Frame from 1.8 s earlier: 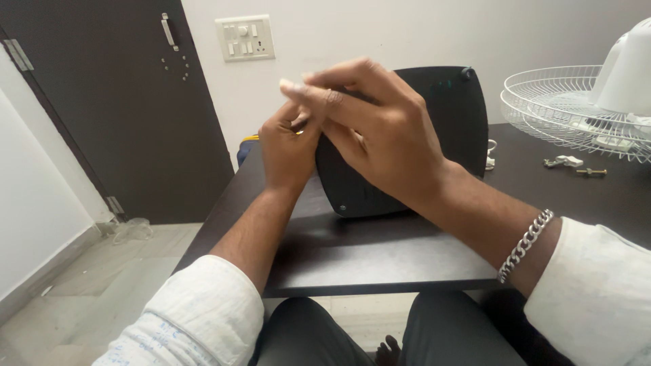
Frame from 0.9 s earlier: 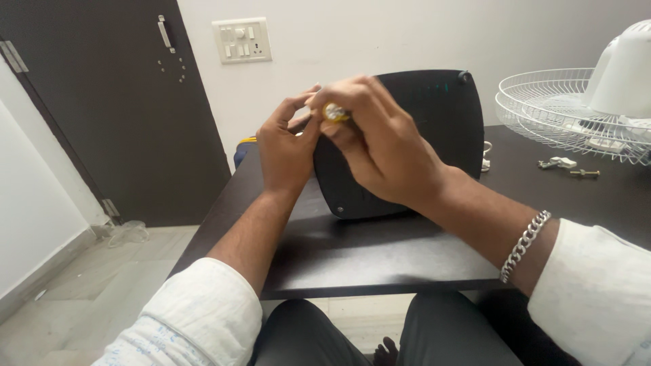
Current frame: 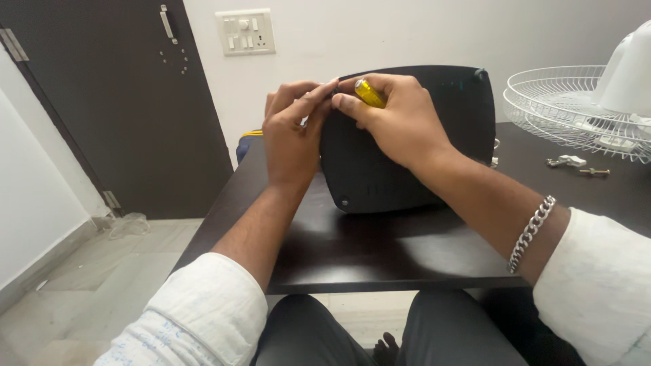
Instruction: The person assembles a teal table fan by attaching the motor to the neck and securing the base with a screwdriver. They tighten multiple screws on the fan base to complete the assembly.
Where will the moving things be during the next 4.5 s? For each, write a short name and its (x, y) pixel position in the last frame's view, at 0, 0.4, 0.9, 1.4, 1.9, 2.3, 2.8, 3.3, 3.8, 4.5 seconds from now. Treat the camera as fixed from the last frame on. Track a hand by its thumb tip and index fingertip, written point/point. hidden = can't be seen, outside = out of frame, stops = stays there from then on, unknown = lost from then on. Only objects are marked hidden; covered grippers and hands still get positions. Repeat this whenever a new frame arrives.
yellow-handled screwdriver: (369, 94) (370, 89) (401, 95) (555, 170) (594, 182) (603, 178) (575, 136) (502, 149) (531, 113) (544, 95)
fan base with black underside: (407, 139) (408, 139) (406, 135) (404, 137) (406, 137) (406, 138) (402, 138) (390, 139) (389, 140) (379, 136)
black rubber foot with screw: (334, 96) (328, 97) (365, 108) (520, 177) (565, 191) (567, 192) (575, 191) hidden hidden hidden
left hand: (330, 103)/(335, 80) (333, 102)/(329, 74) (350, 104)/(334, 100) (331, 103)/(322, 98) (324, 102)/(311, 93) (318, 101)/(302, 95) (335, 100)/(311, 68) (316, 92)/(307, 76) (339, 73)/(327, 48) (458, 92)/(455, 72)
right hand: (339, 101)/(343, 95) (338, 95)/(334, 101) (367, 106)/(363, 104) (524, 185)/(529, 176) (575, 196)/(579, 186) (576, 188)/(587, 179) (540, 145)/(547, 153) (476, 156)/(481, 172) (505, 120)/(498, 124) (511, 90)/(522, 82)

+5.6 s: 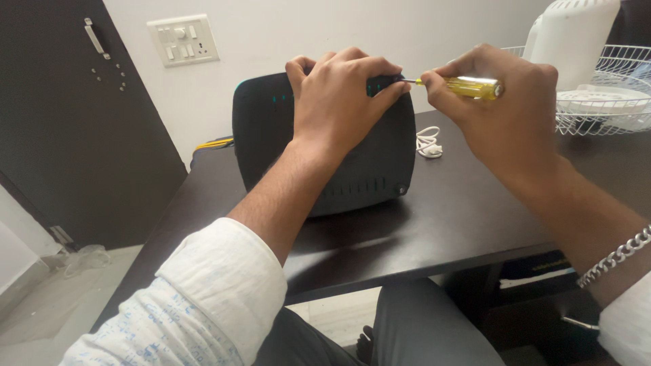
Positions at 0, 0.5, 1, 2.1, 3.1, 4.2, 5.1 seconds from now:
yellow-handled screwdriver: (458, 86) (448, 80) (437, 77) (422, 62) (429, 70) (412, 71) (407, 72)
left hand: (405, 88)/(392, 78) (403, 87)/(391, 77) (404, 84)/(398, 80) (408, 81)/(400, 82) (410, 83)/(400, 66) (409, 81)/(394, 83) (406, 79)/(392, 83)
right hand: (431, 76)/(445, 75) (413, 79)/(435, 67) (404, 80)/(427, 66) (418, 70)/(415, 22) (423, 84)/(431, 35) (429, 75)/(418, 50) (416, 74)/(418, 45)

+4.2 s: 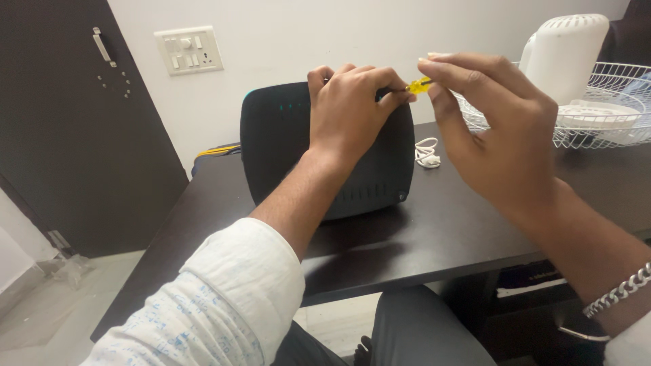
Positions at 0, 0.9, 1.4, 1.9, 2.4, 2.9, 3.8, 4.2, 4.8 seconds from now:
yellow-handled screwdriver: (420, 86) (415, 87) (410, 92) (419, 85) (426, 79) (429, 88) (418, 89) (425, 94) (464, 83)
left hand: (414, 94)/(399, 96) (411, 93)/(397, 96) (406, 91)/(397, 94) (409, 91)/(397, 94) (411, 92)/(400, 93) (412, 95)/(395, 95) (404, 95)/(398, 92) (402, 98)/(403, 84) (413, 102)/(399, 91)
right hand: (436, 90)/(426, 67) (424, 89)/(426, 62) (417, 101)/(420, 78) (422, 95)/(425, 63) (439, 82)/(428, 52) (421, 100)/(441, 57) (417, 106)/(420, 78) (419, 103)/(432, 73) (422, 87)/(424, 79)

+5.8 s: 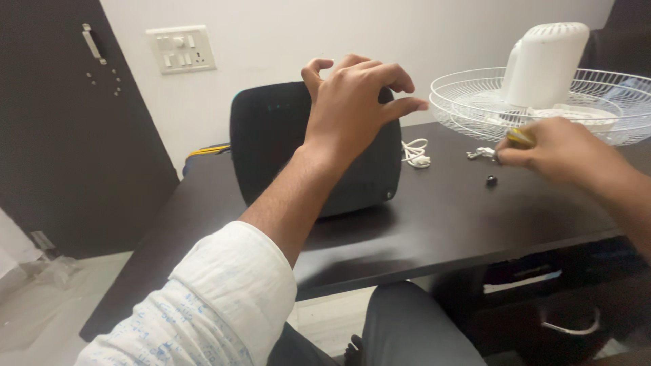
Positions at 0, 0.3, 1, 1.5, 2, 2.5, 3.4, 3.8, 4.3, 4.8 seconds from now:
yellow-handled screwdriver: (519, 137) (530, 159) (536, 164) (534, 128) (396, 199) (365, 233) (361, 234) (360, 233) (344, 224) (318, 213)
fan base with black underside: (317, 149) (316, 144) (319, 144) (322, 150) (339, 149) (364, 145) (365, 146) (366, 146) (371, 146) (365, 146)
black rubber foot with screw: (497, 158) (510, 177) (509, 180) (510, 189) stops
left hand: (428, 106)/(405, 95) (448, 101)/(426, 97) (452, 104)/(421, 106) (268, 92)/(223, 72) (294, 180)/(279, 171) (328, 183)/(307, 173) (328, 186)/(305, 175) (328, 186)/(305, 175) (315, 192)/(286, 160) (315, 218)/(310, 203)
right hand: (500, 160)/(506, 155) (515, 179)/(517, 170) (512, 178)/(516, 170) (507, 127)/(492, 127) (372, 198)/(372, 197) (338, 238)/(349, 222) (336, 240)/(347, 225) (336, 241)/(347, 225) (321, 235)/(331, 216) (305, 226)/(311, 197)

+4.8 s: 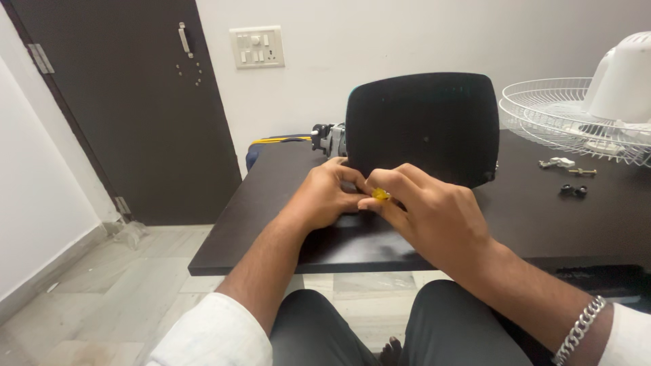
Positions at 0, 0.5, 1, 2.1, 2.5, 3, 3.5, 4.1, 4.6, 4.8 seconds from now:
yellow-handled screwdriver: (380, 195) (368, 200) hidden (359, 211) hidden hidden hidden (360, 215) stops
fan base with black underside: (425, 139) (414, 139) (407, 140) stops
left hand: (369, 203)/(365, 189) (359, 204)/(358, 186) (350, 203)/(353, 186) (354, 202)/(355, 186) (349, 203)/(350, 192) (346, 202)/(341, 188) (346, 203)/(349, 194) (352, 203)/(352, 189) (352, 204)/(354, 186) (355, 202)/(348, 180)
right hand: (367, 206)/(376, 179) (364, 212)/(355, 188) (359, 231)/(343, 201) (350, 225)/(346, 191) (356, 220)/(335, 189) (353, 232)/(333, 189) (357, 241)/(338, 229) (354, 226)/(344, 204) (352, 230)/(340, 203) (356, 220)/(346, 205)

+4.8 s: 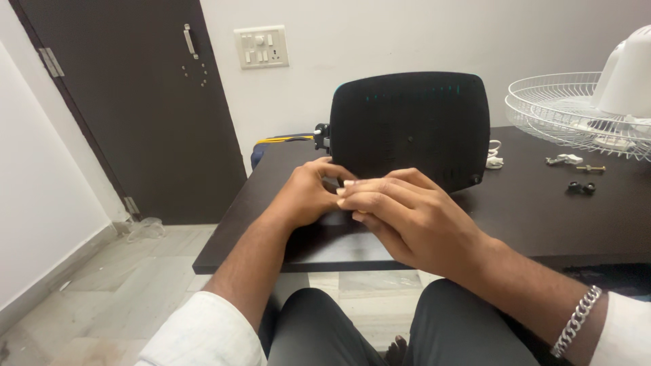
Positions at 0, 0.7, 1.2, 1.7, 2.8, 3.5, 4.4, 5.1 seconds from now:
yellow-handled screwdriver: (359, 216) (357, 220) (358, 215) (356, 199) (381, 210) (394, 186) (385, 186) (415, 172)
black rubber foot with screw: hidden hidden hidden hidden (359, 191) (359, 192) (356, 194) (390, 175)
left hand: (358, 200)/(351, 178) (350, 199)/(349, 192) (354, 203)/(353, 191) (352, 197)/(349, 184) (360, 201)/(358, 186) (356, 200)/(360, 178) (357, 202)/(357, 180) (368, 190)/(362, 162)
right hand: (358, 218)/(348, 203) (364, 223)/(352, 220) (347, 241)/(345, 219) (352, 232)/(355, 215) (378, 211)/(369, 205) (367, 201)/(371, 189) (361, 197)/(369, 188) (394, 181)/(395, 167)

